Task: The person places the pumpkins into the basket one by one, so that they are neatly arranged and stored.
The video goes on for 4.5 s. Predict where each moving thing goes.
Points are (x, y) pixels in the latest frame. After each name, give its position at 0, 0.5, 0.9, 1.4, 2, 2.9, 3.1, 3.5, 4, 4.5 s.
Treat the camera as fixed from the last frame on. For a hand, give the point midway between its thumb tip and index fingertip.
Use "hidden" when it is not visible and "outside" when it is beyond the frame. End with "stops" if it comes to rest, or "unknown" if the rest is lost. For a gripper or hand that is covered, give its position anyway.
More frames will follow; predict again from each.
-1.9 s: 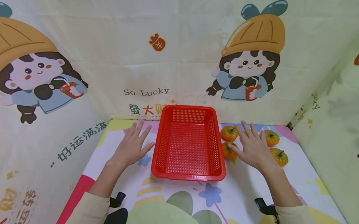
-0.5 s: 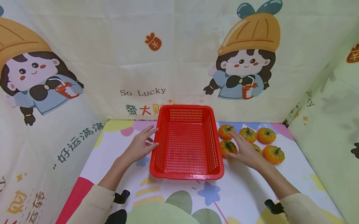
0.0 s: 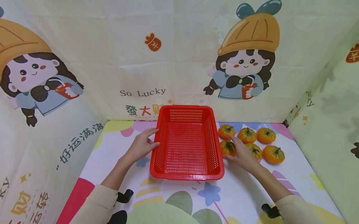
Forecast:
small orange pumpkin: (228, 148) (226, 148) (226, 148) (226, 148) (228, 148) (230, 135) (226, 132) (218, 125) (208, 118) (199, 114)
right hand: (226, 146) (226, 147) (226, 148) (227, 148) (228, 148) (229, 134) (225, 131) (217, 124) (207, 118) (197, 114)

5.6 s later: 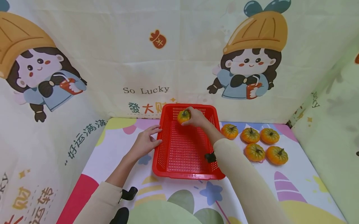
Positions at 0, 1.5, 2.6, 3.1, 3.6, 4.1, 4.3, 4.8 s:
small orange pumpkin: (185, 117) (179, 123) stops
right hand: (183, 117) (179, 123) (182, 117) (187, 111) (199, 111) (220, 118) (228, 124) (245, 137)

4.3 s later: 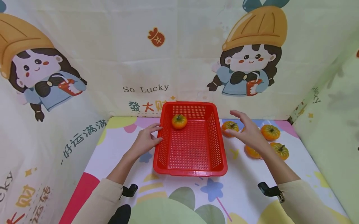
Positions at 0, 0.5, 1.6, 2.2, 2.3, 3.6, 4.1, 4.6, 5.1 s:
small orange pumpkin: (254, 151) (254, 151) (254, 149) (252, 150) (252, 150) (245, 133) (230, 123) (218, 115) (209, 113)
right hand: (228, 121) (246, 135) (253, 148) (252, 149) (252, 149) (243, 133) (228, 123) (216, 115) (207, 113)

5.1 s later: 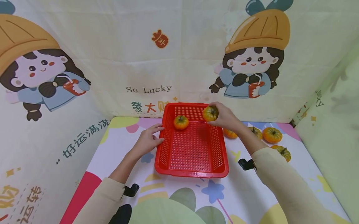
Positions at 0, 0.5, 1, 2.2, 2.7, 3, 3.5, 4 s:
small orange pumpkin: (211, 114) (204, 113) (200, 116) (197, 123) stops
right hand: (209, 114) (202, 113) (198, 116) (196, 122) (196, 122) (196, 122) (199, 115) (213, 110)

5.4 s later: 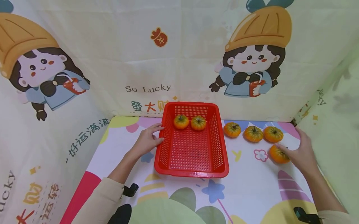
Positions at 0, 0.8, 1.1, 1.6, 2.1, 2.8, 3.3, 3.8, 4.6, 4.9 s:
small orange pumpkin: (279, 154) (279, 153) (280, 153) (283, 151) (279, 140) (254, 123) (232, 118) (211, 116) (187, 123) (183, 130)
right hand: (290, 137) (283, 150) (282, 151) (284, 150) (278, 139) (251, 123) (230, 118) (208, 117) (185, 125) (180, 132)

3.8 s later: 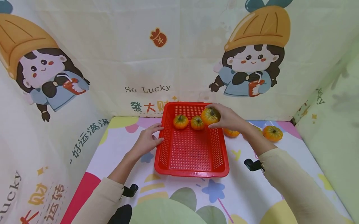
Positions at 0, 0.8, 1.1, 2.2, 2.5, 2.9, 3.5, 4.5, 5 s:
small orange pumpkin: (211, 116) (187, 122) (183, 130) (178, 137) stops
right hand: (208, 117) (185, 125) (180, 132) (176, 138) (175, 139) (175, 139) (178, 136) (204, 123) (228, 120)

